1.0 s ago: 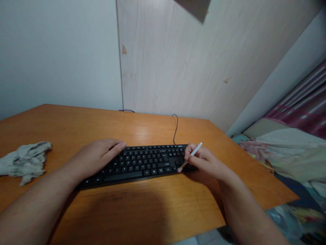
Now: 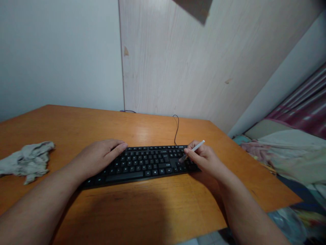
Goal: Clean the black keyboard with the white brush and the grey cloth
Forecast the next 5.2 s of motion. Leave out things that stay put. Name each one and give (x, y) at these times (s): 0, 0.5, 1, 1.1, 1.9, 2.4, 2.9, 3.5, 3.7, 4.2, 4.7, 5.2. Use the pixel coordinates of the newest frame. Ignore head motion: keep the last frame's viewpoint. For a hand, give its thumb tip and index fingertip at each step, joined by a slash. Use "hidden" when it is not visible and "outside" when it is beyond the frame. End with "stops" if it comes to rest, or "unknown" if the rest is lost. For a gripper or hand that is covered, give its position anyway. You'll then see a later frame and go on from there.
small white-handled brush: (192, 151) (192, 150) (188, 156) (188, 152) (181, 147) (180, 151) (182, 159) (178, 149) (177, 149) (182, 156) (180, 150) (178, 145)
right hand: (186, 150)/(189, 155) (185, 148)/(187, 153) (183, 153)/(184, 158) (183, 149)/(184, 154) (178, 147)/(175, 149) (177, 151)/(175, 156) (179, 158)/(178, 160) (174, 151)/(170, 149) (173, 152)/(169, 150) (179, 155)/(178, 159) (177, 148)/(176, 152) (174, 147)/(171, 147)

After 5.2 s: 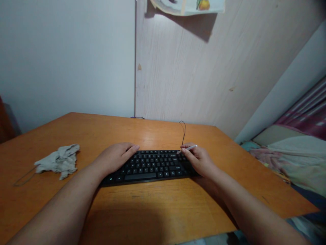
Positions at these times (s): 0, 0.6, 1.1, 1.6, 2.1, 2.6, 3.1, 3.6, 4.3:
small white-handled brush: (187, 149) (186, 148) (186, 147) (184, 142) (185, 145) (185, 148) (174, 156) (178, 155) (185, 152)
right hand: (183, 150)/(180, 151) (183, 147)/(183, 153) (181, 147)/(182, 152) (179, 141)/(182, 147) (181, 144)/(182, 150) (180, 147)/(181, 152) (172, 156)/(171, 160) (175, 156)/(176, 159) (180, 154)/(181, 157)

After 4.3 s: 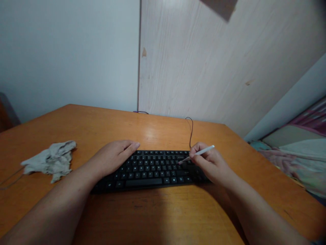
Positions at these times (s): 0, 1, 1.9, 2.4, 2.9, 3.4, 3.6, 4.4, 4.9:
small white-handled brush: (196, 154) (193, 158) (191, 158) (190, 153) (189, 155) (188, 157) (186, 160) stops
right hand: (190, 157)/(191, 160) (185, 156)/(188, 164) (185, 156)/(187, 162) (183, 153)/(185, 158) (182, 153)/(185, 159) (180, 158)/(182, 162) (180, 160)/(183, 166) (179, 161)/(180, 164) (178, 161)/(179, 165)

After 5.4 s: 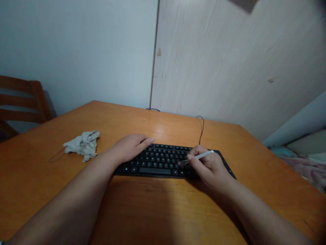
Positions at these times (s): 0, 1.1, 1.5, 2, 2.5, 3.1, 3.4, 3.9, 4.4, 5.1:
small white-handled brush: (196, 158) (192, 161) (198, 161) (196, 163) (201, 157) (191, 163) (194, 161) (205, 158) (205, 158) (195, 154)
left hand: (154, 141)/(149, 148) (154, 141)/(148, 147) (154, 140)/(147, 148) (154, 140)/(147, 148) (153, 140)/(147, 148) (152, 140)/(147, 147) (151, 140)/(147, 147) (151, 139)/(146, 147) (151, 139)/(147, 146) (172, 146)/(177, 149)
right hand: (188, 157)/(190, 163) (186, 165)/(186, 169) (187, 165)/(188, 170) (189, 165)/(189, 172) (192, 158)/(192, 164) (185, 164)/(186, 168) (190, 165)/(190, 168) (202, 160)/(203, 164) (198, 160)/(199, 164) (193, 150)/(192, 156)

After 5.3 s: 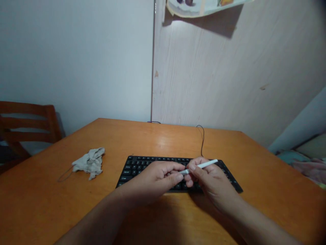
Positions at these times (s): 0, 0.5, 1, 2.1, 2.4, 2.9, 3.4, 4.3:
small white-handled brush: (195, 168) (195, 167) (194, 165) (196, 162) (199, 159) (196, 162) stops
left hand: (184, 176)/(190, 178) (181, 173)/(174, 185) (176, 170)/(173, 182) (179, 169)/(177, 177) (173, 162)/(172, 171) (184, 177)/(184, 161) (179, 170)/(176, 173) (179, 167)/(178, 179)
right hand: (191, 165)/(191, 172) (193, 164)/(190, 169) (196, 158)/(194, 165) (195, 158)/(191, 163) (200, 154)/(197, 159) (196, 156)/(193, 164) stops

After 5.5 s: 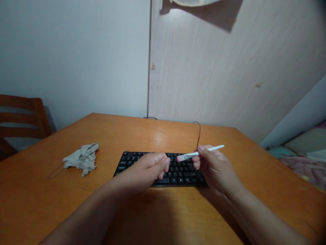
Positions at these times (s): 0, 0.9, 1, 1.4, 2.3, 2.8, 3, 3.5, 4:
small white-handled brush: (200, 152) (195, 161) (199, 159) (195, 162) (196, 160) (197, 158) (190, 162) (193, 166) (194, 166)
left hand: (171, 159)/(166, 173) (143, 141)/(138, 151) (143, 141)/(138, 151) (142, 142)/(139, 151) stops
right hand: (198, 148)/(197, 154) (188, 158)/(190, 163) (191, 157)/(193, 162) (190, 159)/(191, 165) (189, 158)/(190, 165) (190, 156)/(191, 162) (187, 159)/(188, 165) (187, 164)/(188, 170) (187, 161)/(189, 168)

